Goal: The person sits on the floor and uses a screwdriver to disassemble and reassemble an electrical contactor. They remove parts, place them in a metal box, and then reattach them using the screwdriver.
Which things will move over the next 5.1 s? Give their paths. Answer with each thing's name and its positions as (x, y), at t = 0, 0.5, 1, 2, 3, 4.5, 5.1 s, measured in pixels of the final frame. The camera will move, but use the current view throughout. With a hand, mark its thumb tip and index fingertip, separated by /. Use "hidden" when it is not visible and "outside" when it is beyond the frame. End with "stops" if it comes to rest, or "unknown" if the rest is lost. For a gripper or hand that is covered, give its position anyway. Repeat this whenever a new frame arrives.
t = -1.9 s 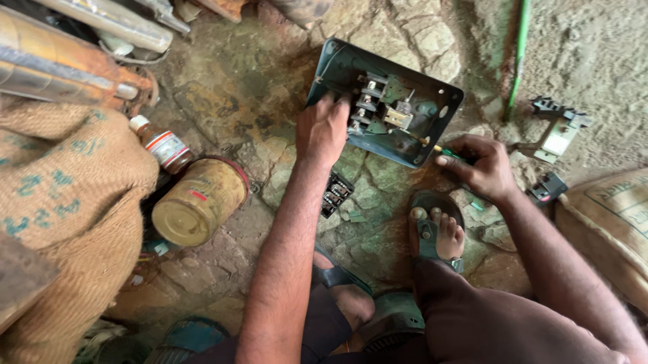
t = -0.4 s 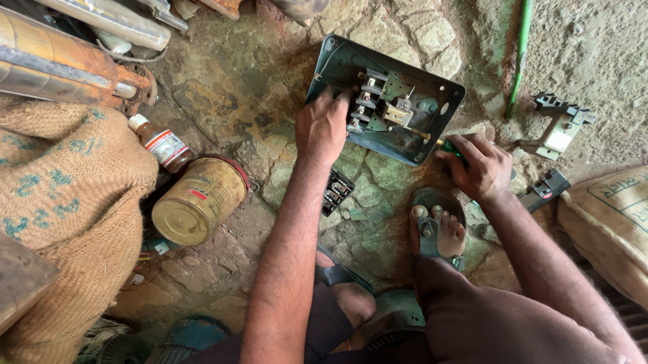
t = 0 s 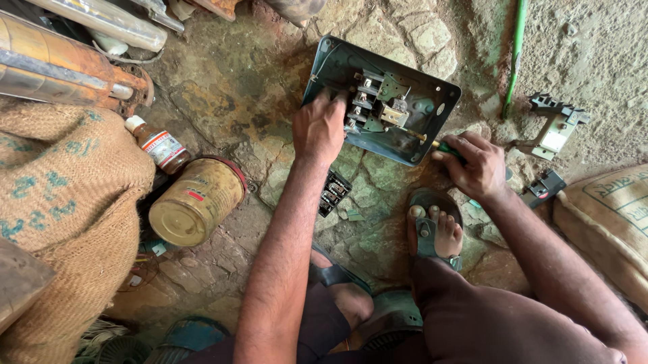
green-handled screwdriver: (437, 145) (438, 147) (438, 146) (438, 147) (441, 146) (449, 229) (290, 300)
left hand: (325, 111)/(336, 100) (334, 109)/(342, 96) (331, 105)/(338, 93) (329, 104)/(334, 96) (332, 101)/(338, 90) (240, 159)/(237, 149) (215, 199)/(219, 189)
right hand: (436, 153)/(444, 140) (435, 158)/(446, 143) (432, 152)/(444, 141) (433, 154)/(445, 140) (435, 152)/(445, 139) (458, 214)/(476, 199) (373, 251)/(378, 222)

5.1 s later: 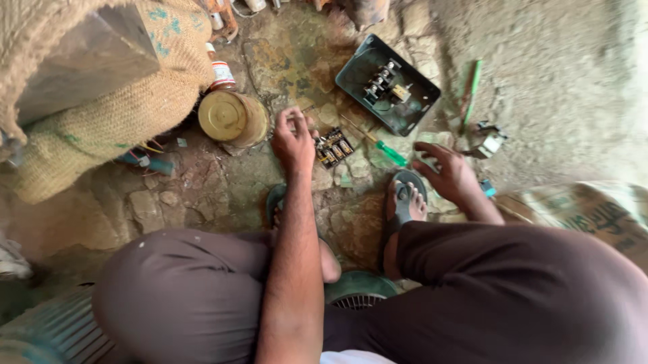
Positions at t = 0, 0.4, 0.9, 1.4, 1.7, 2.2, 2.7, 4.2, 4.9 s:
black contactor block: (332, 148) (332, 148) (332, 148) (332, 148) (332, 148) (332, 148) (332, 148) (371, 121) (353, 118)
green toothbrush: (472, 95) (472, 95) (472, 95) (472, 95) (472, 95) (472, 95) (472, 95) (472, 95) outside
left hand: (300, 111)/(301, 109) (312, 105)/(315, 106) (322, 103)/(327, 100) (334, 95)/(341, 95) (329, 94)/(334, 93) (329, 126)/(333, 126) (325, 126)/(328, 123) (360, 123)/(353, 128) (342, 127)/(348, 123)
right hand: (417, 164)/(420, 144) (510, 198)/(516, 186) (586, 230)/(584, 226) (641, 253)/outside (630, 213)/(645, 194) (584, 189)/(593, 175) (518, 184)/(524, 171) (541, 58)/(545, 52) outside

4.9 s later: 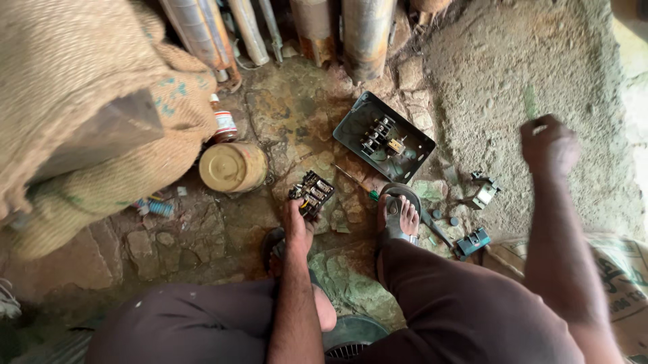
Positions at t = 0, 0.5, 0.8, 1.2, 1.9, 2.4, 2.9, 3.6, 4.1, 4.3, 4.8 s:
black contactor block: (312, 193) (276, 244) (204, 336) outside outside outside outside outside outside outside outside
green toothbrush: (532, 113) (479, 228) (326, 282) (330, 285) (317, 285) (322, 287) (341, 276) (316, 315) (321, 290) (308, 303) (368, 262)
left hand: (299, 200)/(306, 197) (256, 242)/(277, 197) (172, 308)/(249, 252) (168, 343)/(209, 278) (167, 351)/(244, 279) (178, 346)/(249, 278) (182, 345)/(253, 274) (210, 344)/(269, 276) (192, 322)/(271, 273) (199, 316)/(274, 272) outside/(264, 297)
right hand: (524, 124)/(534, 128) (508, 223)/(466, 211) (366, 297)/(362, 263) (358, 280)/(333, 275) (346, 283)/(332, 271) (351, 291)/(342, 278) (366, 282)/(348, 268) (340, 317)/(334, 300) (335, 298)/(335, 284) (328, 309)/(328, 292) (399, 270)/(397, 250)

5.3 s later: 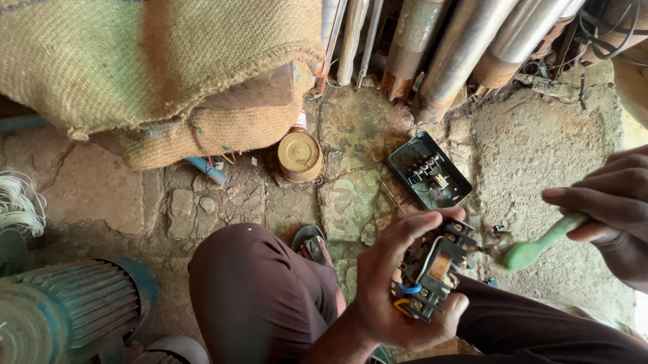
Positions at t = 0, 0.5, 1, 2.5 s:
black contactor block: (433, 268) (433, 272) (431, 273) (379, 216)
green toothbrush: (567, 224) (502, 238) (503, 227) (470, 207)
left hand: (457, 298)/(432, 221) (447, 299)/(429, 213) (442, 293)/(424, 211) (324, 212)/(368, 178)
right hand: (568, 238)/(553, 200) (510, 226)/(507, 209) (520, 218)/(516, 211) (482, 213)/(483, 207)

